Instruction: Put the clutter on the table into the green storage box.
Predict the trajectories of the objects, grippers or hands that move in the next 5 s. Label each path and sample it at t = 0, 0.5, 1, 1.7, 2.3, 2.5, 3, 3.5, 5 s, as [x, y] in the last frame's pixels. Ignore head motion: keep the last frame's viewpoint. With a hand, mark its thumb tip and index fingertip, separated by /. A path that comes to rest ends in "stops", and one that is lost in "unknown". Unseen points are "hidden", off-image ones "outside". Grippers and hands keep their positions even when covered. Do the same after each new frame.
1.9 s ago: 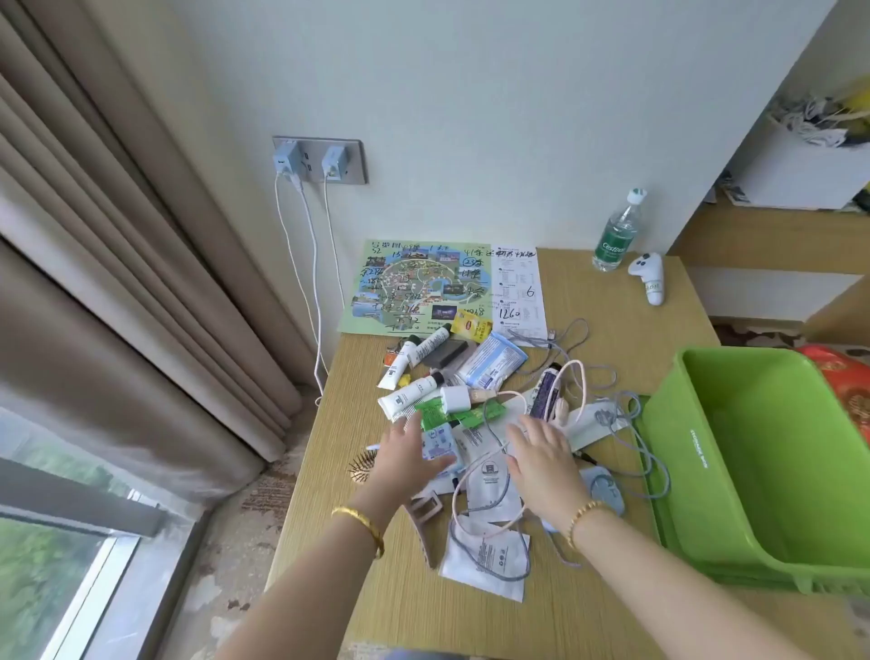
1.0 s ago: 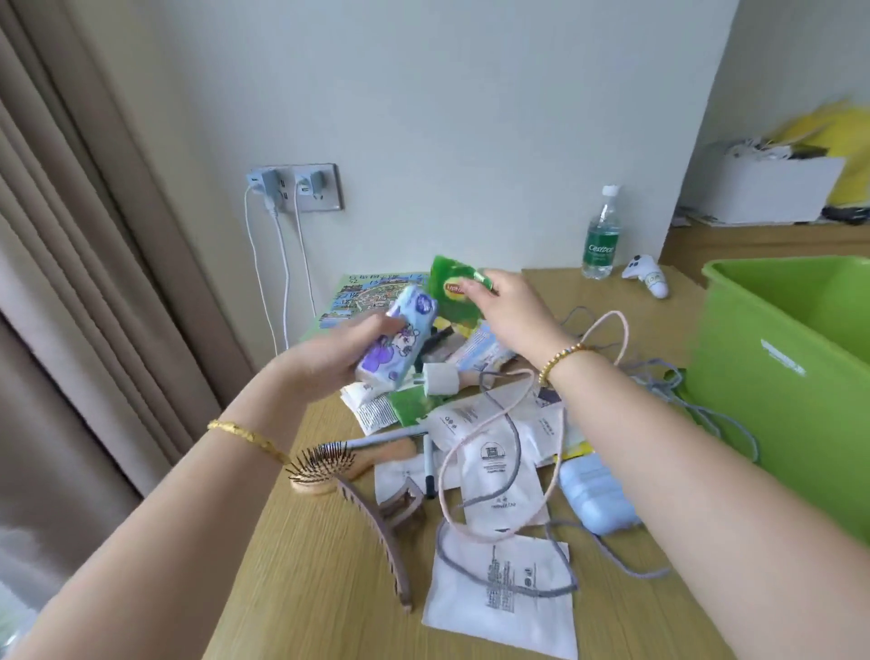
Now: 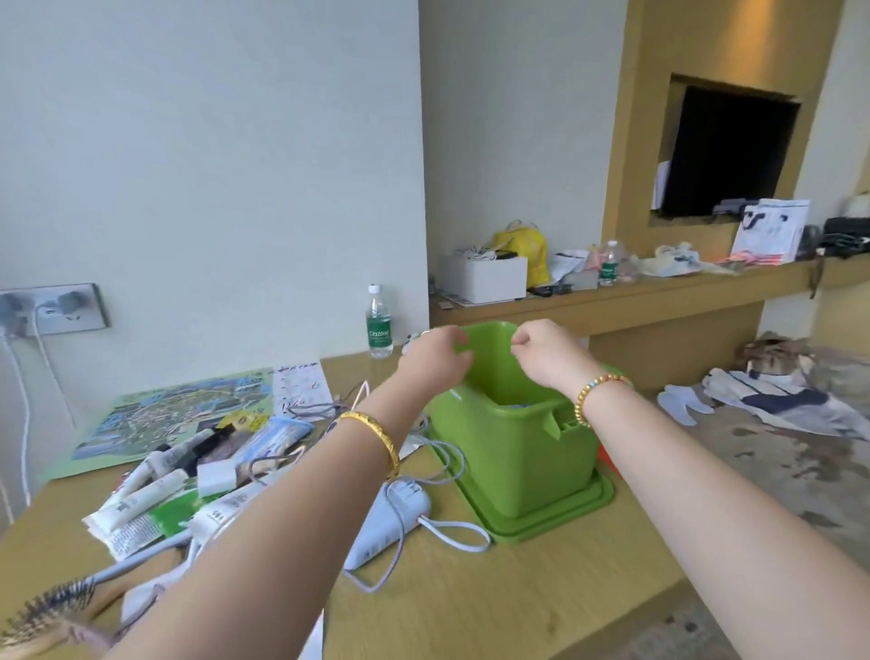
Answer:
long frosted amenity packet: [258, 499] [258, 499] [261, 492] [216, 442] [174, 405] [197, 391] [256, 344] [444, 316] hidden
long white amenity packet: [355, 466] [355, 466] [355, 466] hidden hidden hidden [376, 349] [532, 325] hidden
grey braided cable: [374, 585] [374, 585] [374, 585] [177, 636] outside outside outside stops
pink cable with white charger: [316, 456] [316, 456] [316, 456] [286, 452] [292, 455] [276, 479] [294, 465] stops
left hand: [466, 349]/[465, 335] [232, 495]/[243, 473] [215, 533]/[232, 500] [151, 430]/[170, 444] [68, 415]/[94, 396] [94, 405]/[109, 385] [177, 373]/[178, 352] [406, 333]/[423, 308] [182, 550]/[200, 522]
right hand: [517, 345]/[511, 349] [304, 471]/[292, 470] [323, 523]/[297, 489] [328, 431]/[289, 414] [328, 393]/[289, 409] [338, 402]/[305, 421] [428, 329]/[406, 303] [603, 305]/[577, 268] [302, 488]/[276, 472]

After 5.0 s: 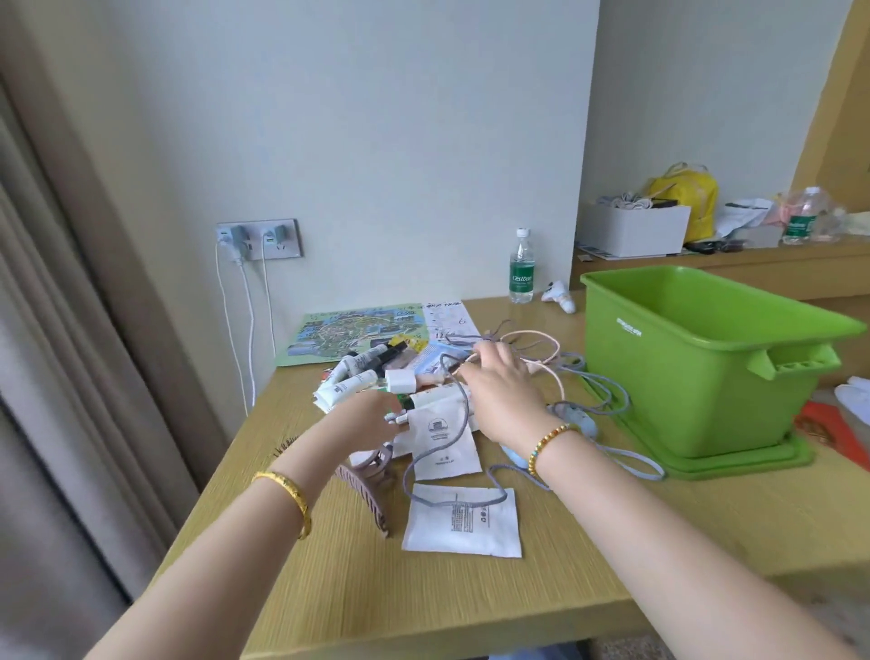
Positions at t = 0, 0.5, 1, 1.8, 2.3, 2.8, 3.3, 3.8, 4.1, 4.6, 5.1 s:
small white sachet: [443, 440] [447, 444] [442, 380] [500, 334] [475, 329] [473, 361] [590, 234] [723, 329] hidden hidden hidden
long frosted amenity packet: [394, 445] [406, 442] [436, 419] [407, 400] [373, 363] [358, 347] [496, 286] hidden hidden hidden hidden
left hand: [392, 424]/[399, 408] [392, 429]/[398, 426] [404, 425]/[403, 434] [381, 389]/[374, 406] [328, 362]/[339, 373] [301, 355]/[314, 363] [470, 297]/[472, 280] [656, 307]/[673, 313] [599, 293]/[617, 291] [386, 393]/[403, 384] [471, 412]/[466, 404]
right hand: [489, 391]/[463, 376] [449, 465]/[455, 419] [460, 380]/[465, 399] [518, 342]/[503, 348] [497, 331]/[487, 350] [493, 360]/[484, 370] [620, 242]/[597, 256] [833, 324]/[746, 302] [726, 290]/[673, 269] [455, 389]/[428, 379] [490, 406]/[499, 408]

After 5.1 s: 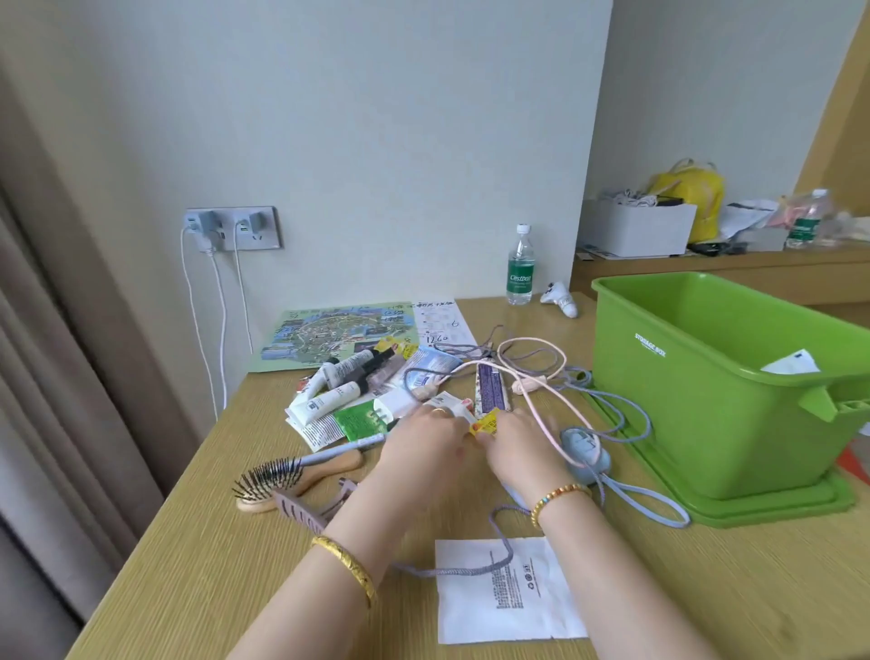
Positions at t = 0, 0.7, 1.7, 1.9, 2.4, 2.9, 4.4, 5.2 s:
large white square sachet: [506, 589] [506, 589] [506, 589] [506, 589] [506, 589] [504, 577] [670, 284] hidden
yellow tea sachet: [487, 423] [463, 387] [791, 264] hidden hidden hidden hidden hidden
white tube with dark cap: [424, 413] [433, 411] [707, 283] [719, 353] hidden hidden hidden hidden
white marker with black tip: [396, 504] [396, 504] [396, 504] [396, 504] [396, 504] [395, 511] [586, 279] hidden
left hand: [466, 438]/[460, 426] [432, 441]/[422, 428] [701, 305]/[693, 293] [725, 303]/[700, 291] [512, 378]/[519, 368] [363, 479]/[388, 469] [578, 275]/[588, 288] [585, 356]/[603, 331]
right hand: [487, 428]/[497, 430] [470, 388]/[474, 407] [812, 270]/[769, 271] [769, 311]/[770, 351] [554, 376]/[529, 371] [475, 577]/[472, 516] [751, 266]/[743, 257] [653, 315]/[628, 294]

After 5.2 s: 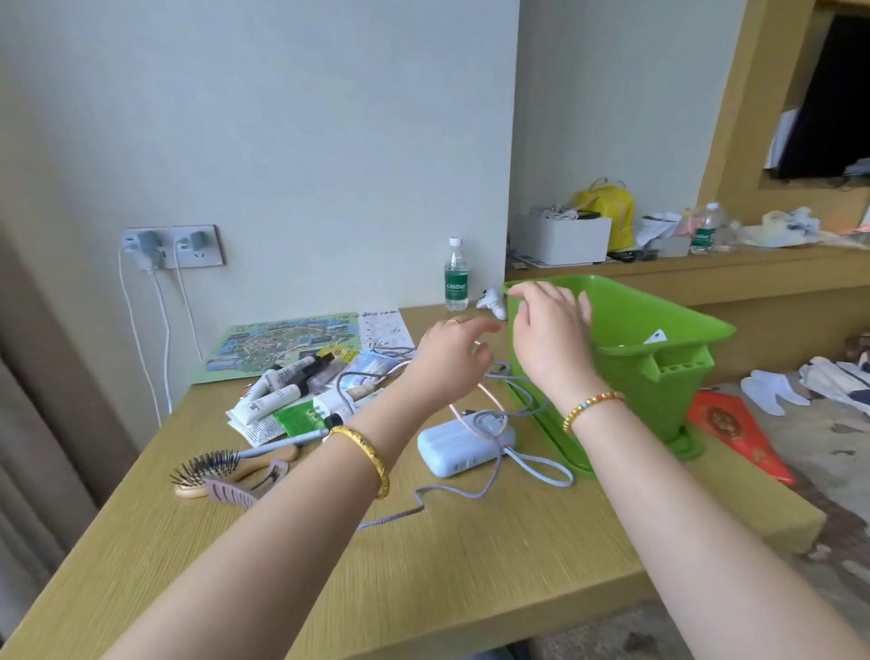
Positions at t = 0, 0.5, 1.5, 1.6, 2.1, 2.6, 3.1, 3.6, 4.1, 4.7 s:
wooden hairbrush: [222, 471] [222, 471] [207, 464] [216, 464] [219, 420] [500, 280] [594, 336] hidden hidden hidden
mauve hair claw clip: [245, 490] [245, 490] [275, 456] [286, 431] [334, 387] [576, 267] [629, 341] stops
light blue stylus: [279, 444] [279, 444] [279, 444] [279, 444] [279, 444] [279, 444] [279, 444] [279, 444] [279, 444] [305, 436]
thick white pen: [359, 419] [359, 419] [359, 419] [359, 419] [359, 419] [359, 419] [359, 419] [359, 419] [359, 419] [355, 436]
left hand: [478, 343]/[495, 322] [196, 449]/[222, 412] [231, 458]/[224, 450] [213, 453]/[213, 449] [201, 421]/[218, 427] [481, 273]/[476, 281] [587, 297]/[561, 301] [391, 350]/[398, 334] [290, 427]/[296, 409] [298, 436]/[287, 440]
right hand: [528, 307]/[511, 292] [266, 440]/[263, 437] [292, 458]/[313, 477] [303, 440]/[314, 468] [331, 427]/[320, 412] [611, 280]/[615, 272] [656, 306]/[663, 334] [453, 338]/[441, 338] [385, 422]/[360, 399] [402, 423]/[382, 407]

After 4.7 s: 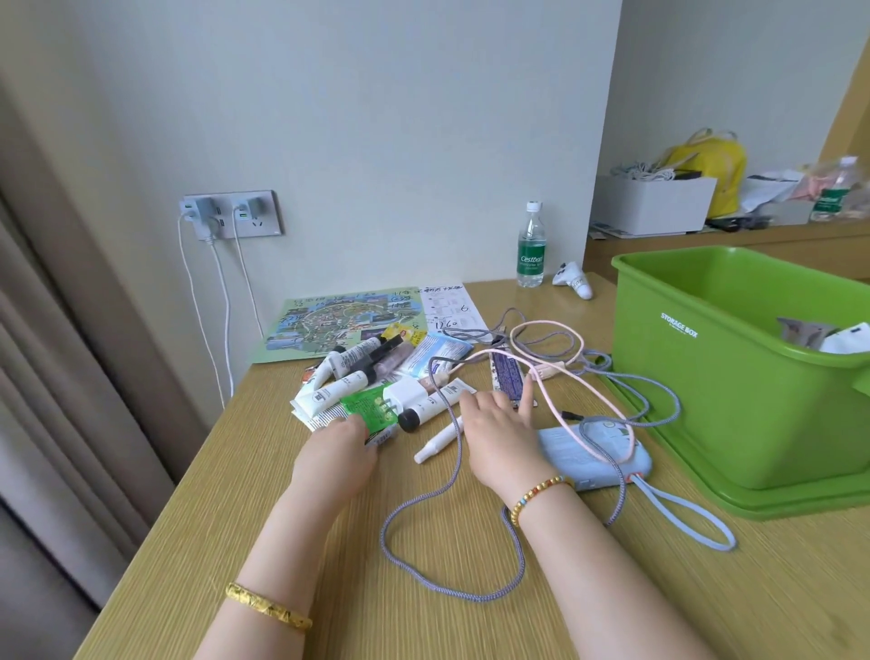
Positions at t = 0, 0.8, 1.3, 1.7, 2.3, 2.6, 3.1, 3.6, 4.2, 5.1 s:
light blue stylus: [381, 435] [363, 404] [637, 297] [788, 259] hidden hidden hidden hidden hidden hidden
thick white pen: [439, 441] [493, 385] [670, 264] [750, 338] [813, 325] stops
green tea sachet: [368, 407] [368, 407] [368, 407] [368, 407] [368, 407] [368, 407] [392, 416] [396, 431] [356, 402] [648, 279]
white tube with black cap: [434, 406] [434, 406] [434, 406] [434, 406] [434, 406] [434, 406] [426, 420] [454, 402] [442, 396] [725, 253]
left hand: [371, 433]/[358, 435] [366, 382]/[378, 382] [607, 287]/[618, 272] [810, 272]/[790, 269] [446, 359]/[467, 341] [369, 409]/[380, 384] [400, 428]/[383, 411] [412, 432]/[357, 425] [348, 391]/[331, 382] [604, 280]/[609, 265]
right hand: [491, 426]/[465, 404] [503, 364]/[511, 375] [698, 280]/[695, 251] outside [527, 370]/[508, 357] [416, 414]/[394, 395] [445, 429]/[419, 406] [420, 419]/[455, 395] [432, 394]/[445, 394] [763, 270]/[758, 232]

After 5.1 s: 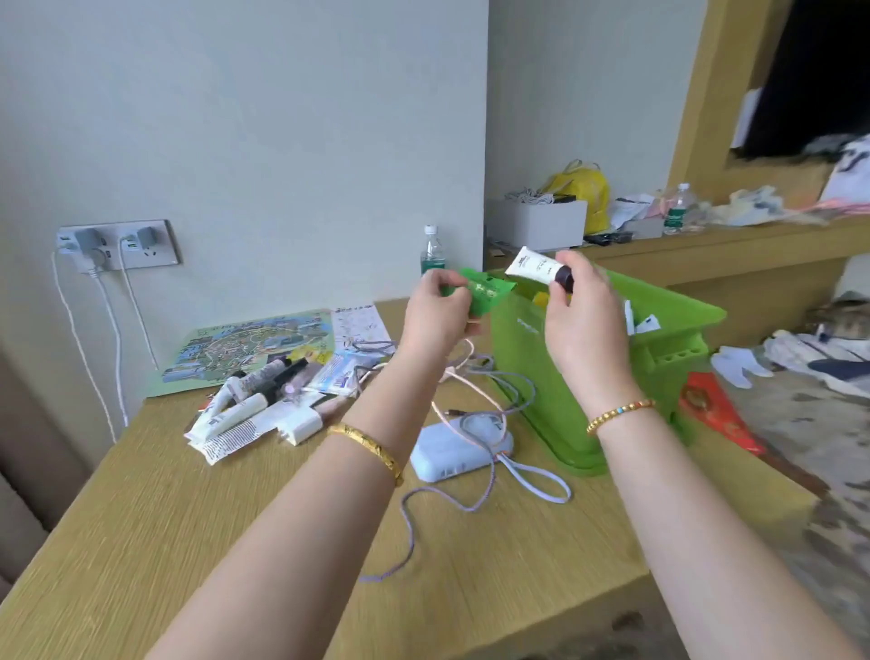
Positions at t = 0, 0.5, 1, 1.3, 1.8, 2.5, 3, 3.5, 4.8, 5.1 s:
white tube with dark green cap: [231, 416] [231, 416] [231, 416] [231, 416] [242, 418] [248, 429] [230, 423] [186, 387] hidden hidden
white sachet with printed text: [245, 434] [245, 434] [245, 434] [245, 434] [241, 442] [270, 427] [269, 431] [261, 385] [591, 313] [588, 325]
left hand: [456, 294]/[459, 281] [555, 304]/[547, 299] [282, 395]/[288, 381] [220, 436]/[217, 410] [237, 429]/[219, 445] [249, 439]/[225, 447] [235, 428]/[225, 434] [188, 395]/[200, 394] [550, 296]/[552, 292] [438, 313]/[452, 306]
right hand: [560, 280]/[557, 251] [607, 288]/[601, 280] [335, 378]/[319, 369] [280, 435]/[260, 413] [281, 446]/[253, 431] [283, 467]/[265, 435] [244, 495]/[272, 444] [288, 398]/[298, 390] [662, 314]/[608, 300] [525, 307]/[481, 286]

